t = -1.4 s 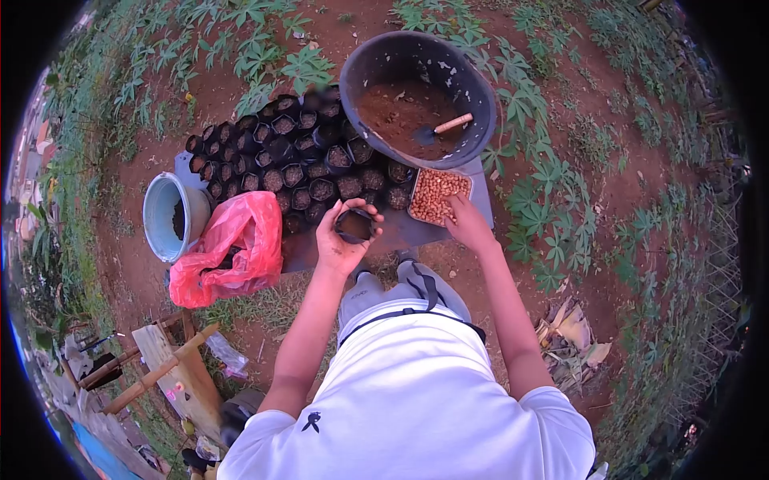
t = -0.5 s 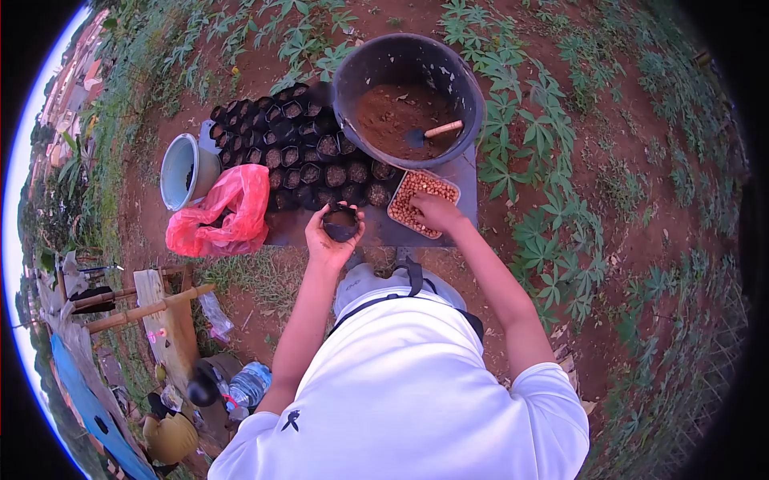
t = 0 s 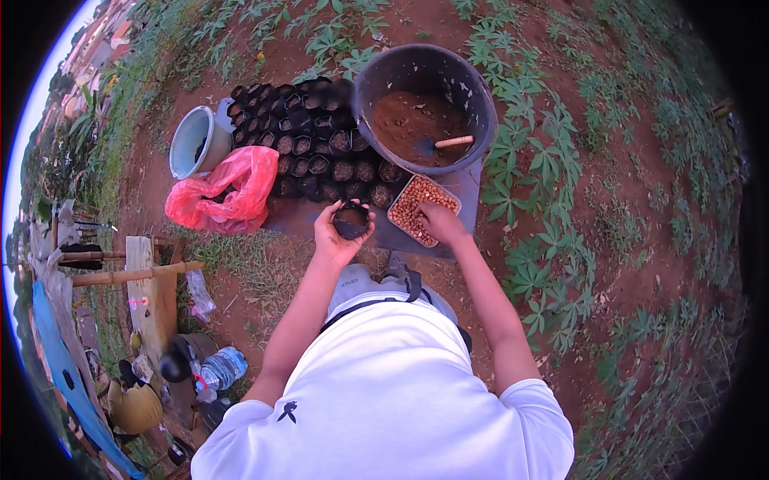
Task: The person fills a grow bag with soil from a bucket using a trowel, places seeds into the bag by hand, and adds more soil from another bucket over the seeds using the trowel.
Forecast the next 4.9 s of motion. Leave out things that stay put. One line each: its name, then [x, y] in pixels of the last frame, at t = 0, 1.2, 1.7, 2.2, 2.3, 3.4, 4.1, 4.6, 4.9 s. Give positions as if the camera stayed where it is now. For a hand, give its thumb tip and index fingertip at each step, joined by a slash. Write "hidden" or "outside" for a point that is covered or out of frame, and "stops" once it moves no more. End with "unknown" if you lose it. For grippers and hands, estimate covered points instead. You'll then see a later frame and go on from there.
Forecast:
small black grow bag: [351, 221] [307, 194] [302, 189] [316, 194] [322, 195] [349, 218] [335, 209] [295, 202] [275, 203]
left hand: [336, 202]/[355, 200] [296, 171]/[314, 169] [295, 166]/[313, 168] [307, 171]/[328, 174] [311, 173]/[333, 177] [328, 197]/[354, 196] [313, 189]/[339, 188] [275, 184]/[297, 181] [257, 183]/[278, 178]
right hand: [422, 219]/[421, 213] [286, 178]/[278, 165] [308, 175]/[306, 155] [410, 223]/[417, 205] [415, 226]/[421, 209] [425, 222]/[423, 216] [412, 210]/[410, 201] [301, 187]/[296, 175] [236, 194]/[224, 181]

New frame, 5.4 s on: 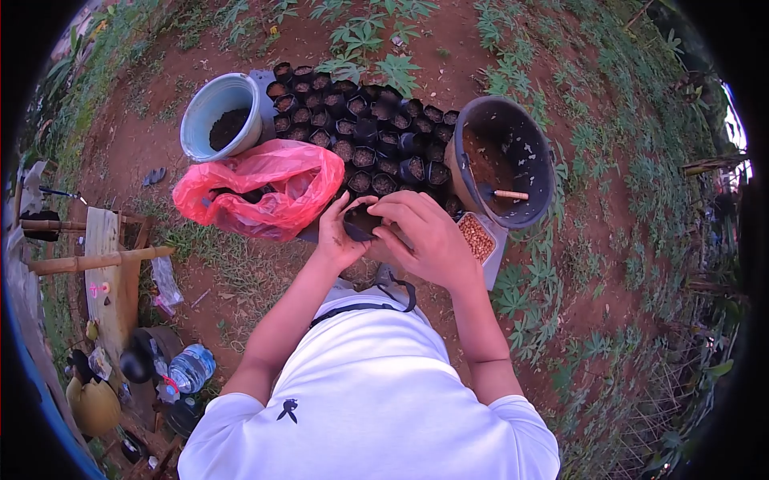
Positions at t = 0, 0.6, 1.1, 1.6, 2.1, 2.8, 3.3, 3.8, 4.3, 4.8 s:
small black grow bag: [361, 223] [376, 218] [433, 216] [425, 238] [417, 239] [254, 271] [203, 274] [163, 231] [157, 172] [158, 144]
trowel with wooden handle: [497, 193] [497, 193] [496, 193] [492, 191] [515, 185] [413, 179] [341, 193] [273, 129] [245, 112] [215, 98]
left hand: [341, 191]/[372, 196] [359, 184]/[391, 192] [418, 190]/[444, 193] [406, 216]/[428, 210] [398, 215]/[423, 213] [235, 252]/[258, 246] [185, 257]/[201, 251] [147, 222]/[160, 209] [145, 163]/[159, 151] [148, 135]/[162, 125]
right hand: [382, 234]/[378, 212] [503, 200]/[508, 181] [512, 193]/[512, 177] [511, 195]/[508, 188] [534, 191]/[533, 182] [434, 198]/[436, 183] [345, 211]/[343, 200] [249, 152]/[250, 135] [240, 120]/[229, 108] [226, 79]/[215, 78]

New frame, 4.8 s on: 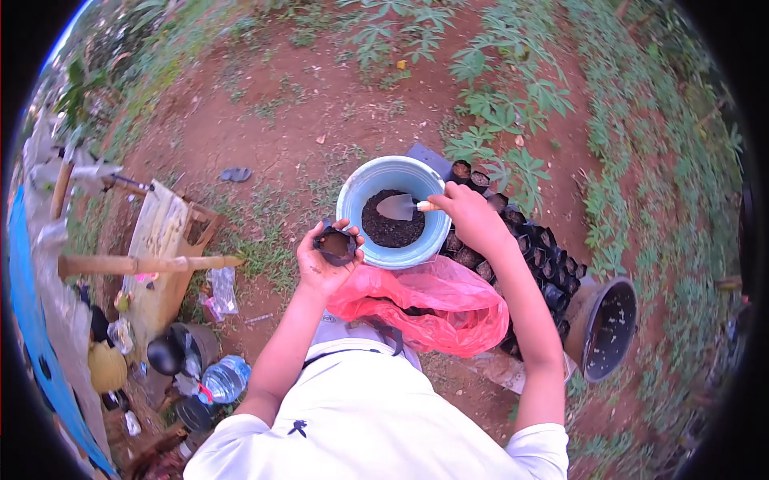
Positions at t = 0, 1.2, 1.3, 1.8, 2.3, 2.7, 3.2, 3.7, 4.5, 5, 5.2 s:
small black grow bag: [335, 246] [297, 218] [296, 220] [288, 223] [285, 213] [302, 203] [336, 206] [350, 214] [320, 211] [291, 221] [288, 224]
trowel with wooden handle: [415, 206] [397, 209] [398, 211] [399, 217] [394, 212] [397, 203] [392, 205] [377, 202] [410, 194] [396, 215] [396, 215]
left hand: [318, 224]/[344, 221] [290, 197]/[308, 198] [288, 198]/[307, 200] [280, 200]/[299, 202] [276, 192]/[295, 194] [292, 181]/[313, 183] [327, 185]/[347, 188] [337, 191]/[361, 192] [313, 187]/[335, 191] [284, 201]/[304, 202] [280, 203]/[300, 203]
right hand: [454, 210]/[437, 198] [412, 216]/[408, 208] [414, 219]/[411, 210] [415, 229]/[414, 217] [417, 226]/[410, 215] [426, 220]/[419, 207] [435, 225]/[419, 204] [417, 214]/[407, 197] [447, 208]/[434, 189] [415, 220]/[412, 210] [416, 221]/[412, 211]

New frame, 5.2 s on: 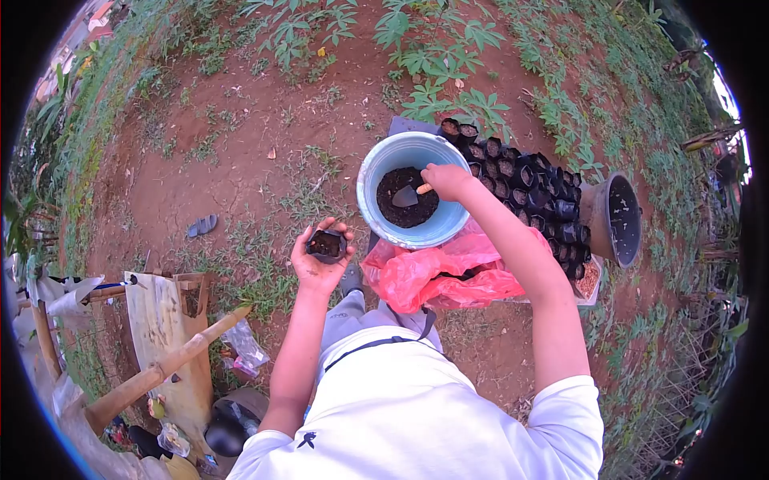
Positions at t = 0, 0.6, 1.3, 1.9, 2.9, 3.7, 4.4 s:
small black grow bag: [327, 246] [328, 244] [325, 244] [327, 241] [380, 228] [363, 223] [355, 225]
trowel with wooden handle: [416, 192] [412, 209] [413, 201] [431, 190] [437, 199] [448, 164] [424, 181]
left hand: [307, 228]/[330, 218] [310, 227]/[332, 218] [306, 228]/[328, 219] [308, 224]/[330, 215] [360, 208]/[382, 201] [341, 206]/[363, 199] [337, 210]/[358, 205]
right hand: [438, 190]/[430, 182] [433, 206]/[424, 197] [440, 199]/[428, 194] [462, 193]/[448, 185] [482, 199]/[461, 189] [490, 166]/[479, 151] [428, 183]/[434, 173]

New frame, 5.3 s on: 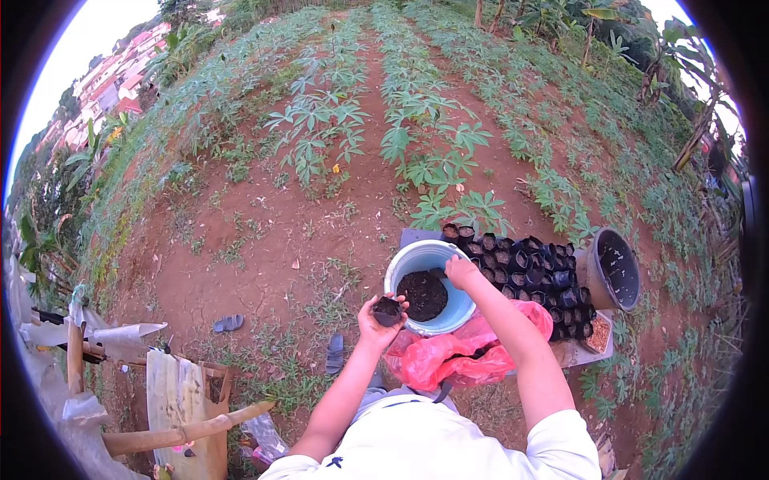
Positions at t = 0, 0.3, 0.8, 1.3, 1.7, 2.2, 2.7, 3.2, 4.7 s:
small black grow bag: [387, 311] [386, 315] [383, 315] [383, 315] [374, 309] [366, 307] [370, 304] [375, 300] [446, 300]
trowel with wooden handle: [442, 274] [440, 277] [430, 297] [427, 299] [428, 295] [438, 286] [443, 282] [450, 279] [498, 267]
left hand: [373, 297]/[390, 293] [372, 302]/[389, 297] [368, 302]/[386, 297] [368, 302]/[385, 297] [356, 296]/[374, 291] [350, 296]/[368, 289] unknown
right hand: [448, 275]/[452, 267] [444, 274]/[448, 268] [442, 299]/[439, 292] [446, 299]/[438, 295] [448, 294]/[439, 291] [464, 284]/[452, 282] [468, 282]/[458, 278] [475, 279]/[466, 274] [527, 266]/[519, 257]

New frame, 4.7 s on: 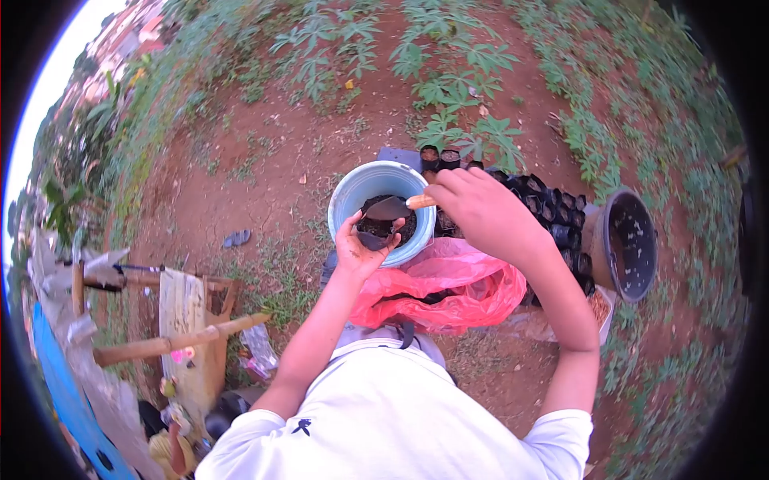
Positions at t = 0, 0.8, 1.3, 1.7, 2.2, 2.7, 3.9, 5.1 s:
small black grow bag: [374, 233] [326, 245] [330, 239] [330, 241] [315, 235] hidden [361, 236] [330, 245]
trowel with wooden handle: [404, 205] [387, 207] [392, 225] [385, 231] [376, 228] [377, 227] [390, 210] [383, 209]
left hand: [356, 212]/[382, 203] [309, 232]/[328, 225] [315, 225]/[334, 220] [317, 226]/[336, 223] [303, 221]/[321, 218] unknown
right hand: [452, 211]/[440, 196] [401, 204]/[398, 195] [403, 221]/[402, 218] [398, 223]/[396, 219] [393, 217]/[390, 215] [403, 209]/[401, 211] [428, 183]/[425, 182] [396, 212]/[395, 206]

